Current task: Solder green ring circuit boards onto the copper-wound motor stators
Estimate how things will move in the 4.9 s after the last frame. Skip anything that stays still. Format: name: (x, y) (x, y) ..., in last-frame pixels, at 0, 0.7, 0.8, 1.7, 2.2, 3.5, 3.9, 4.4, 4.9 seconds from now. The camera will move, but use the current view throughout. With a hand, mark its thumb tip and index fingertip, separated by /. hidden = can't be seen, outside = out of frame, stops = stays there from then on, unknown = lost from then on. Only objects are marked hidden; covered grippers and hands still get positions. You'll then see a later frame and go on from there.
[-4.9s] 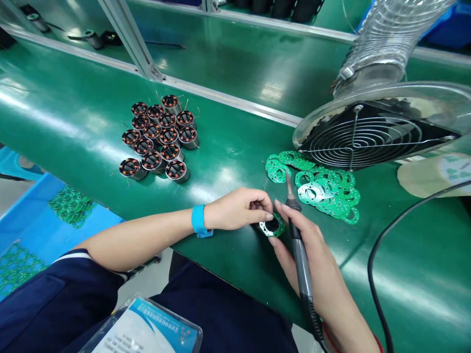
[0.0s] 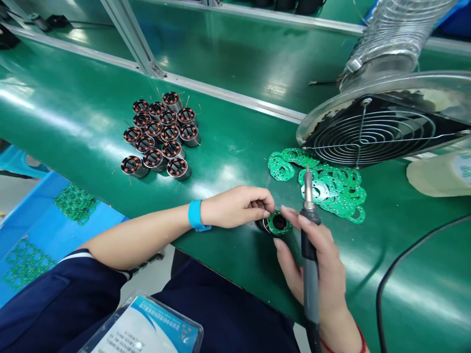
soldering iron: (310, 255) (303, 261) (302, 261) (305, 251) (307, 246) (342, 262) (308, 260) (339, 268) (340, 256)
left hand: (266, 214)/(270, 214) (268, 213)/(269, 217) (267, 211)/(266, 216) (265, 208)/(263, 215) (272, 211)/(274, 211) (276, 226)/(293, 198) (281, 231)/(281, 208) (280, 232)/(293, 222) (275, 232)/(297, 197)
right hand: (276, 237)/(293, 209) (280, 232)/(279, 213) (281, 234)/(282, 214) unknown

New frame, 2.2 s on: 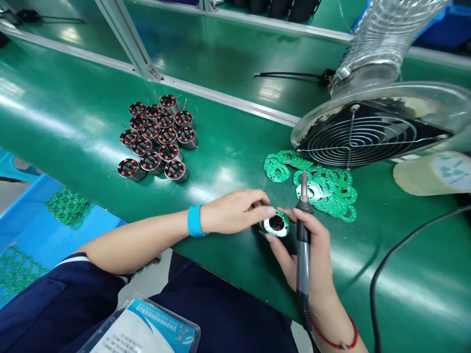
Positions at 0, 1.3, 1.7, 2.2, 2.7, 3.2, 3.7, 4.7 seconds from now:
soldering iron: (303, 245) (336, 260) (305, 259) (334, 266) (335, 254) (342, 276) (333, 249) (337, 277)
motor stator with green ring board: (274, 224) (273, 217) (269, 228) (272, 225) (278, 218) (271, 236) (268, 225) (271, 232)
left hand: (269, 212)/(271, 212) (273, 227)/(290, 199) (279, 231)/(278, 209) (277, 232)/(289, 222) (273, 232)/(293, 198) (275, 236)/(280, 222) (269, 235)/(273, 207) (299, 241)/(284, 225)
right hand: (268, 231)/(289, 207) (296, 229)/(299, 211) (266, 243)/(296, 216) (296, 235)/(312, 218) (297, 229)/(302, 211) (294, 242)/(308, 227) (293, 232)/(302, 209) (305, 268)/(320, 244)

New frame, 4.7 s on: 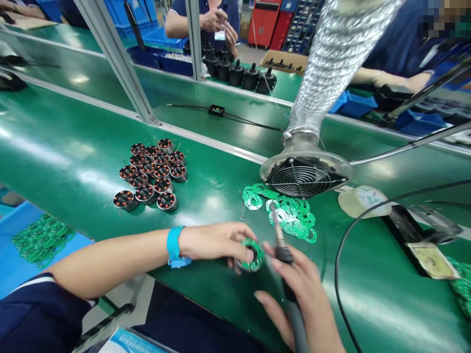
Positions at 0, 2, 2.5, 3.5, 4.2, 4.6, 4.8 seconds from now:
soldering iron: (288, 284) (294, 240) (279, 246) (297, 282) (322, 304) (321, 303) (316, 302)
motor stator with green ring board: (249, 255) (222, 130) stops
copper-wound motor stator: (167, 202) (167, 202) (189, 217) (247, 239) (248, 239) (251, 241) (251, 242)
left hand: (262, 257)/(255, 245) (151, 187)/(156, 177) (186, 227)/(195, 218) (244, 247)/(259, 233) (250, 247)/(264, 233) stops
right hand: (270, 281)/(275, 258) (283, 235)/(283, 226) (270, 244)/(266, 233) (287, 261)/(280, 242) (296, 277)/(289, 273) (296, 277)/(290, 272) (295, 280)/(291, 275)

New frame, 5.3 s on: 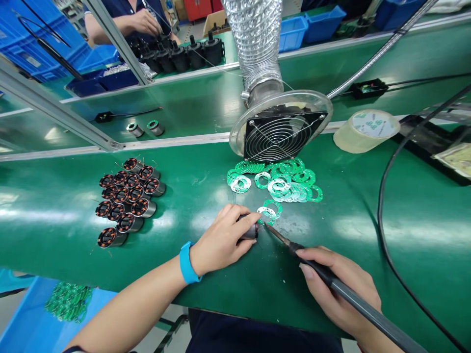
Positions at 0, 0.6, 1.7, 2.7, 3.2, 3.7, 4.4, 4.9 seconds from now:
soldering iron: (331, 280) (333, 274) (296, 230) (266, 245) (268, 245) (267, 260) (295, 271) (262, 252)
green ring circuit board: (266, 217) (266, 217) (257, 225) (251, 232) stops
right hand: (303, 260)/(296, 255) (307, 257)/(301, 249) (265, 221)/(268, 207) (251, 239)/(238, 218) (252, 240)/(241, 217) (250, 243)/(234, 227) (277, 260)/(264, 252) (253, 241)/(236, 223)

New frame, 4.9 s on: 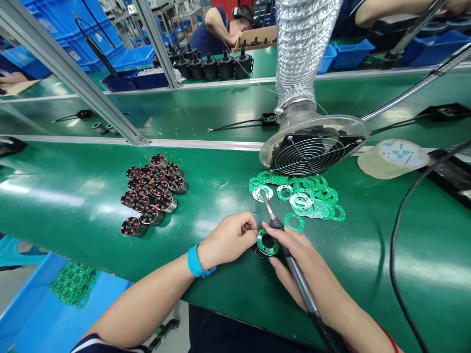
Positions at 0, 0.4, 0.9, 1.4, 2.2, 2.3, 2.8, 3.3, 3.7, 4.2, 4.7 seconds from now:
soldering iron: (291, 263) (298, 254) (297, 256) (299, 265) (337, 283) (336, 284) (330, 268) (299, 255) (305, 265) (343, 280) (345, 287)
copper-wound motor stator: (266, 244) (272, 237) stops
green ring circuit board: (268, 242) (275, 235) (276, 235) (274, 236) (274, 236) (274, 236) (274, 236) (278, 236) stops
left hand: (252, 233)/(254, 235) (251, 231)/(255, 237) (259, 229)/(263, 237) (259, 231)/(261, 232) (255, 234)/(257, 238) (255, 234)/(257, 238) (255, 234)/(258, 238) (255, 234)/(261, 231) (272, 232)/(270, 233) (260, 232)/(262, 235) (258, 233)/(260, 236)
right hand: (278, 251)/(265, 230) (275, 243)/(273, 222) (276, 244)/(272, 222) (281, 248)/(271, 233) (318, 270)/(303, 260) (317, 270)/(301, 262) (307, 257)/(301, 233) (275, 242)/(270, 218) (279, 247)/(276, 224) (321, 268)/(303, 252) (325, 276)/(304, 263)

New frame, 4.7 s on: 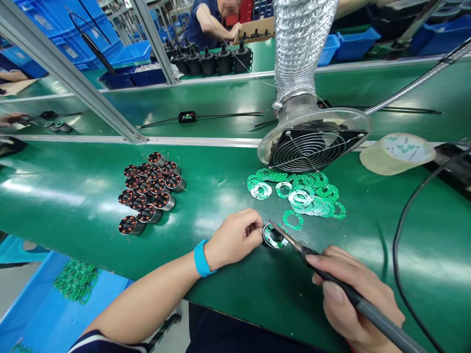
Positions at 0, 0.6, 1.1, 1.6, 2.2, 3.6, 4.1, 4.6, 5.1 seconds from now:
soldering iron: (342, 287) (315, 256) (344, 276) (352, 281) (298, 251) (304, 261) (319, 262) (329, 264) (330, 255)
copper-wound motor stator: (273, 236) (274, 236) (269, 237) (269, 237) (269, 238) (264, 242) (271, 253) stops
green ring circuit board: (275, 235) (276, 235) (270, 236) (270, 236) (271, 238) (266, 250) (273, 255) (273, 250) (274, 256)
left hand: (256, 231)/(257, 234) (256, 231)/(256, 237) (260, 227)/(259, 228) (259, 226)/(259, 228) (276, 242)/(281, 232) (263, 249)/(273, 232) (280, 254)/(273, 237) (282, 258)/(280, 237) (277, 264)/(278, 238)
right hand: (322, 276)/(300, 262) (286, 242)/(287, 220) (325, 267)/(308, 243) (335, 270)/(319, 246) (268, 246)/(276, 221) (288, 246)/(278, 240) (282, 261)/(287, 227) (293, 248)/(293, 229) (295, 247)/(291, 222)

